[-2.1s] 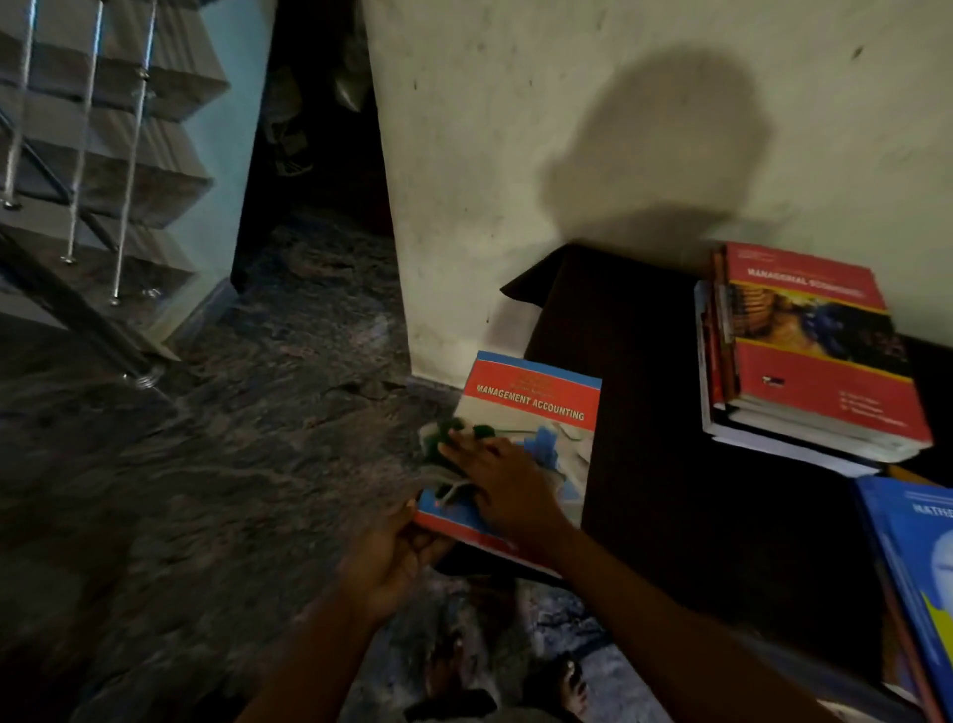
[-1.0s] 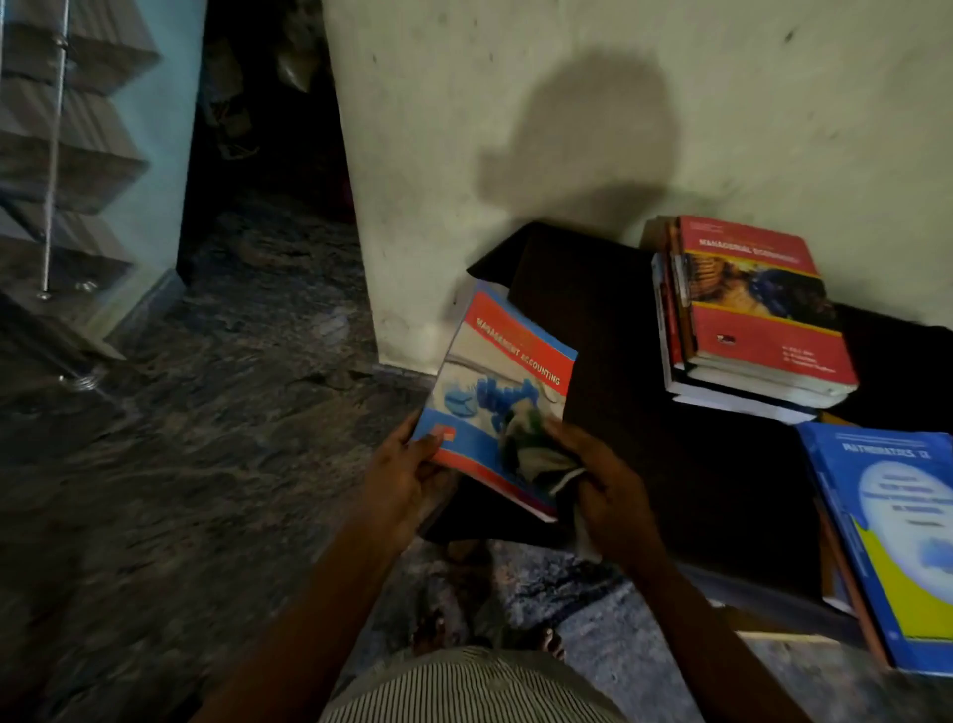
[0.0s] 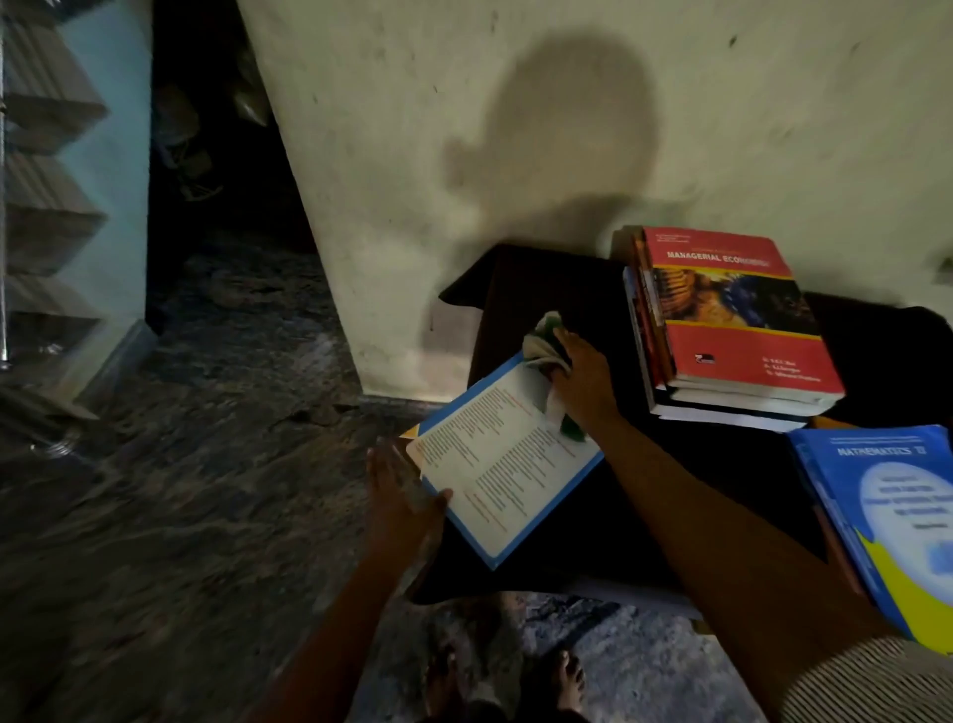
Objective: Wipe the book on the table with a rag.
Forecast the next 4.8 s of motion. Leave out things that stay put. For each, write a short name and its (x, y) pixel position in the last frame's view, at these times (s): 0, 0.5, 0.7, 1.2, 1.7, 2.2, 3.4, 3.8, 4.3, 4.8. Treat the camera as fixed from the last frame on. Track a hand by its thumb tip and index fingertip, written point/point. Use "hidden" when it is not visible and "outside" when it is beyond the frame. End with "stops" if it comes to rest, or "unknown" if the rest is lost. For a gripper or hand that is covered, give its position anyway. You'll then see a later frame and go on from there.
green and white checked rag: (546, 347) (500, 389) (477, 409) (467, 503) (666, 505) outside outside (887, 429) (788, 359) (511, 413)
blue and red Management Accounting book: (503, 459) (514, 443) (512, 451) (511, 438) (531, 440) outside (910, 532) stops
red Managerial Economics book: (734, 304) (734, 304) (734, 304) (734, 304) (734, 304) (734, 304) (743, 313) (700, 315) (690, 313) (509, 463)
left hand: (463, 487)/(402, 451) (432, 505)/(416, 471) (428, 509)/(413, 473) (439, 488)/(448, 476) (523, 485)/(531, 491) outside (721, 363)/(690, 371) (633, 365)/(643, 371) (614, 328)/(621, 317) (402, 507)/(417, 500)

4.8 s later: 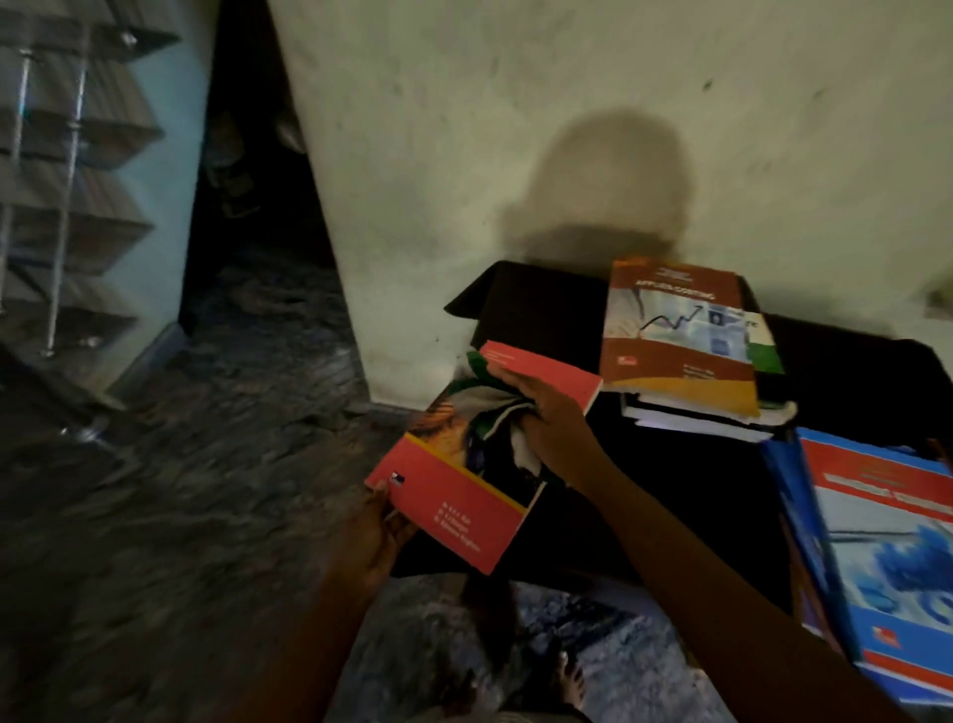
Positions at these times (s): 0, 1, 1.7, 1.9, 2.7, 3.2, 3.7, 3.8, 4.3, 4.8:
green and white checked rag: (484, 400) (469, 432) (476, 492) (548, 397) (488, 381) (442, 447) (445, 501) (444, 530) (737, 422) outside
red Managerial Economics book: (484, 452) (473, 466) (471, 450) (458, 383) (470, 471) (470, 471) (467, 457) (466, 455) (534, 386) (859, 412)
left hand: (382, 484)/(396, 478) (371, 497)/(387, 488) (394, 465)/(396, 453) (400, 425)/(406, 400) (377, 505)/(388, 495) (372, 507)/(386, 493) (382, 509)/(392, 496) (394, 509)/(402, 492) (545, 456)/(520, 407) outside
right hand: (524, 405)/(495, 365) (485, 445)/(472, 414) (521, 506)/(488, 447) (583, 431)/(569, 364) (502, 399)/(486, 358) (450, 443)/(454, 424) (457, 565)/(430, 523) (467, 564)/(442, 522) (780, 468)/(785, 384) outside

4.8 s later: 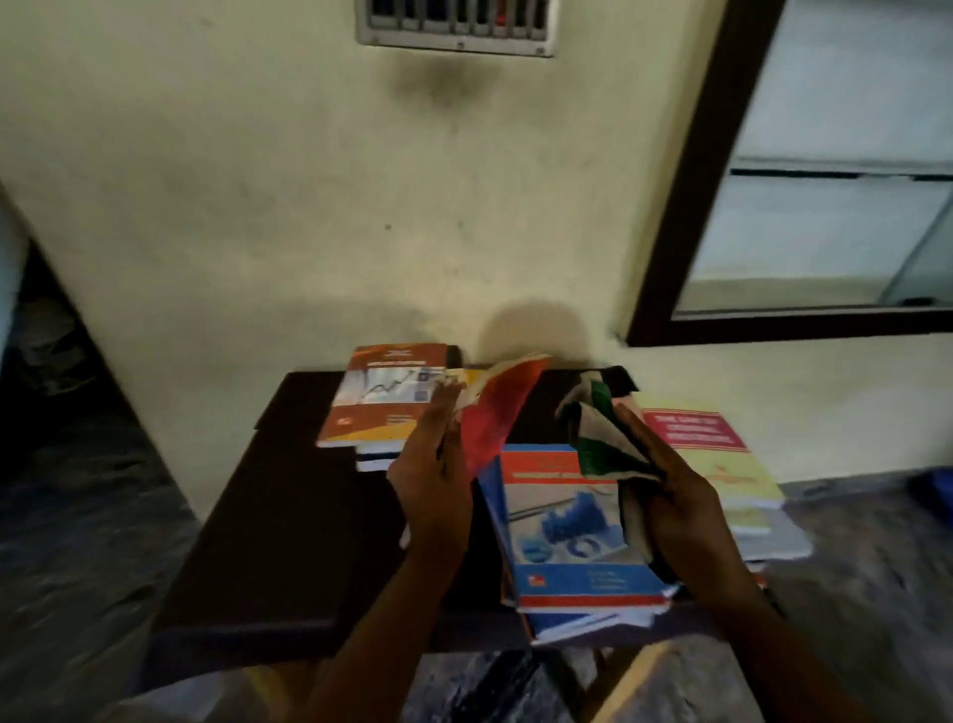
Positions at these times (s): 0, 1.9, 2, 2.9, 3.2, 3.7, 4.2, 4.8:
green and white checked rag: (605, 432) (204, 446) (209, 453) (112, 567) (300, 464) (153, 593) (247, 403) (257, 446)
red Managerial Economics book: (491, 417) (563, 511) stops
brown and orange Applied Costing book: (387, 392) hidden (231, 547) (244, 543) (227, 548) (245, 540) (198, 435) (250, 535)
right hand: (627, 472)/(618, 406) (229, 454)/(213, 418) (228, 465)/(220, 428) (153, 553)/(133, 540) (300, 517)/(291, 466) (175, 625)/(152, 578) (279, 419)/(251, 380) (276, 453)/(261, 421)

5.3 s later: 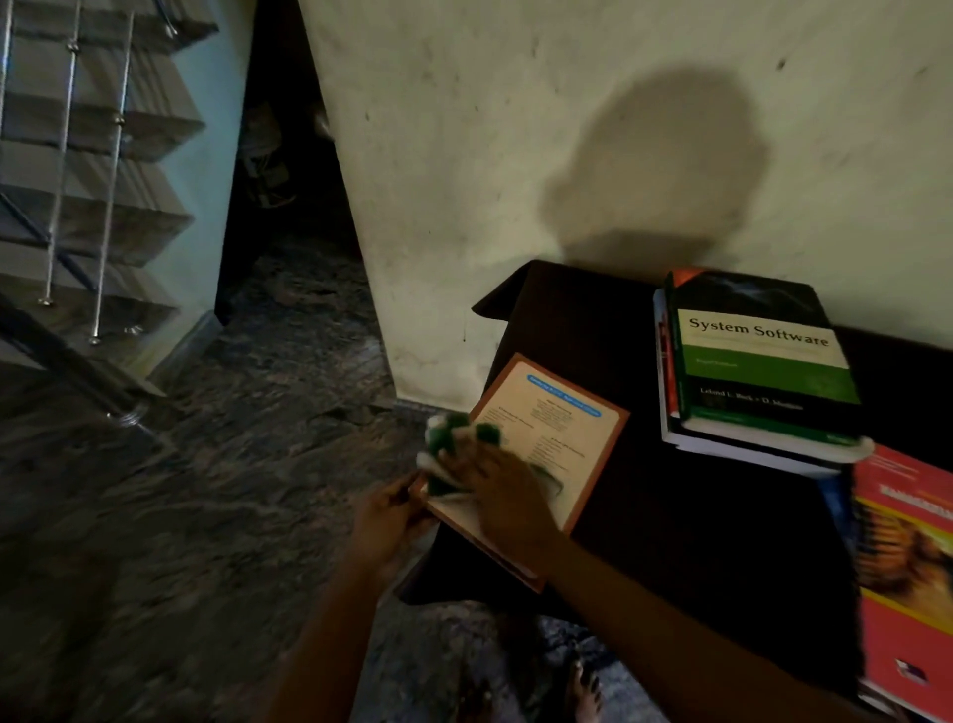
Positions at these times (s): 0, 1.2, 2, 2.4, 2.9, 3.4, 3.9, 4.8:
green and white checked rag: (451, 450) (633, 512) outside outside outside outside (762, 431) (446, 474)
brown and orange Applied Costing book: (524, 462) (525, 439) (937, 607) (928, 582) outside stops
black and green System Software book: (762, 350) (762, 350) (762, 350) (762, 350) (762, 350) (739, 353) (625, 414) (530, 493)
left hand: (426, 501)/(435, 483) (492, 455)/(498, 440) outside outside (790, 479)/(748, 476) (701, 399)/(658, 392) (521, 457)/(551, 452) (430, 535)/(448, 528)
right hand: (465, 493)/(441, 461) (682, 544)/(648, 471) outside outside outside outside (799, 467)/(778, 392) (471, 506)/(438, 475)

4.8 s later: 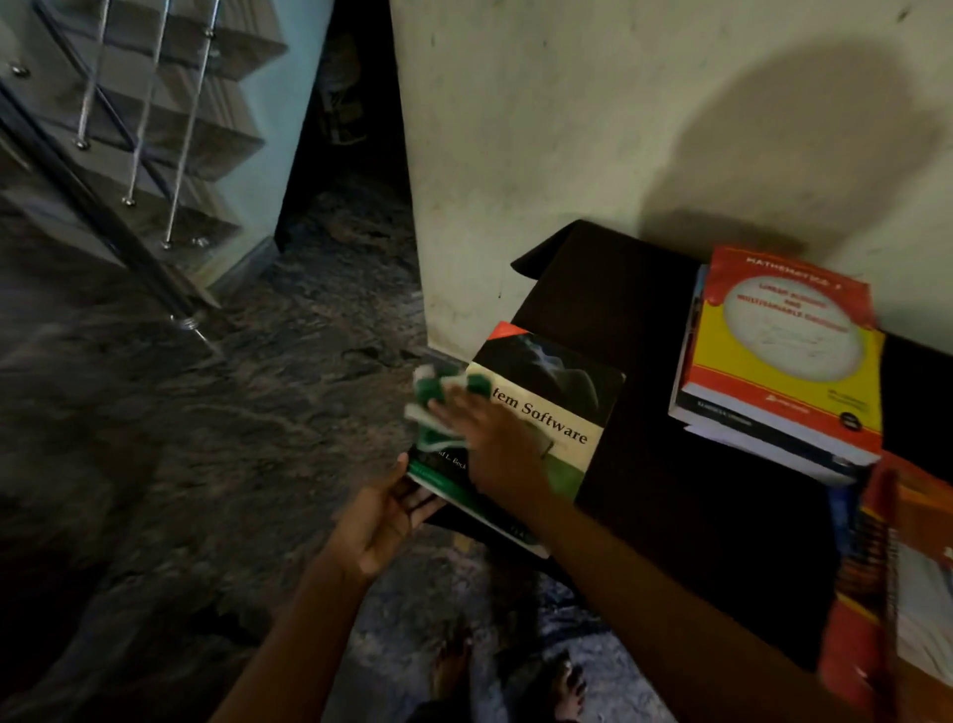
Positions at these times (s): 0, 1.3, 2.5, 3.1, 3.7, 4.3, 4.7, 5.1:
green and white checked rag: (442, 405) (642, 361) (420, 409) (456, 468) (765, 483) outside outside outside
black and green System Software book: (518, 437) (497, 356) (515, 411) (512, 409) (536, 417) outside outside outside
left hand: (415, 456)/(435, 455) (475, 437)/(510, 398) (397, 423)/(416, 424) (399, 404)/(433, 431) (462, 432)/(481, 434) outside outside (934, 606)/(897, 554)
right hand: (461, 439)/(435, 406) (656, 410)/(663, 330) (453, 431)/(430, 390) (471, 516)/(450, 461) (812, 550)/(817, 441) outside outside outside

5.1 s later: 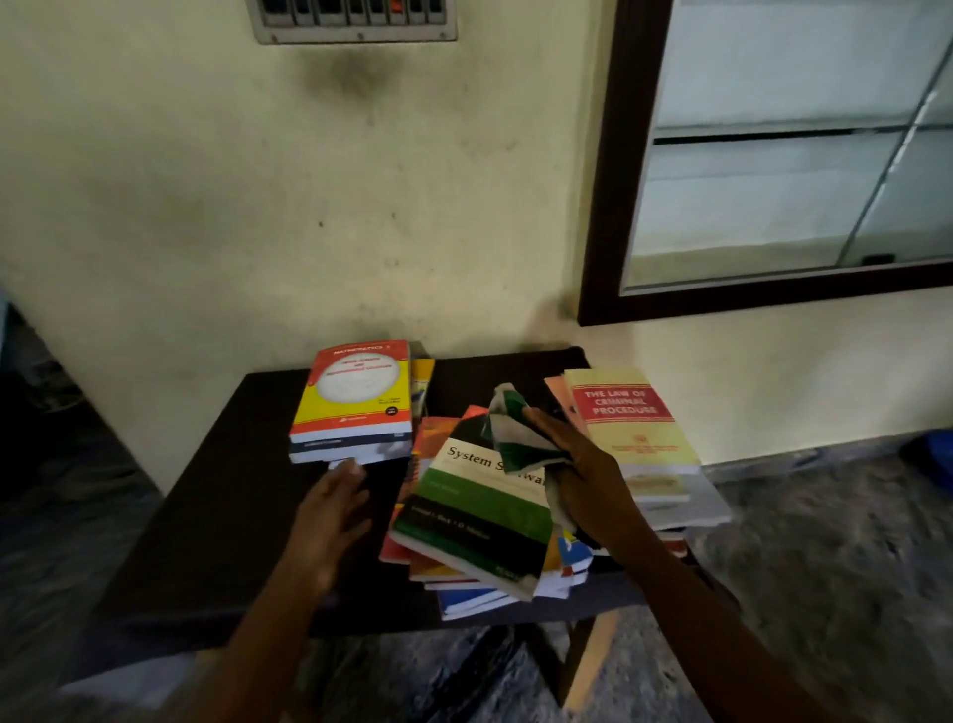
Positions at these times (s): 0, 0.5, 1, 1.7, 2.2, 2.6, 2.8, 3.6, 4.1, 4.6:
green and white checked rag: (520, 434) (417, 414) (334, 404) (173, 459) (140, 508) (166, 514) (219, 491) (210, 421) (203, 454) (119, 563)
red and yellow Mathematics I book: (354, 388) (357, 388) (324, 391) (177, 546) (180, 544) (169, 543) (172, 546) (107, 493) (178, 541) (196, 545)
left hand: (362, 471)/(362, 459) (324, 426)/(324, 446) (272, 416)/(279, 422) (96, 621)/(106, 608) (88, 629)/(96, 620) (53, 637)/(84, 622) (74, 629)/(96, 619) (121, 522)/(138, 501) (109, 601)/(99, 586) (84, 627)/(97, 608)
right hand: (556, 462)/(530, 410) (445, 431)/(416, 390) (354, 414)/(338, 382) (206, 461)/(171, 439) (158, 538)/(122, 532) (200, 519)/(168, 503) (232, 510)/(213, 495) (224, 433)/(215, 401) (223, 459)/(206, 431) (130, 593)/(100, 592)

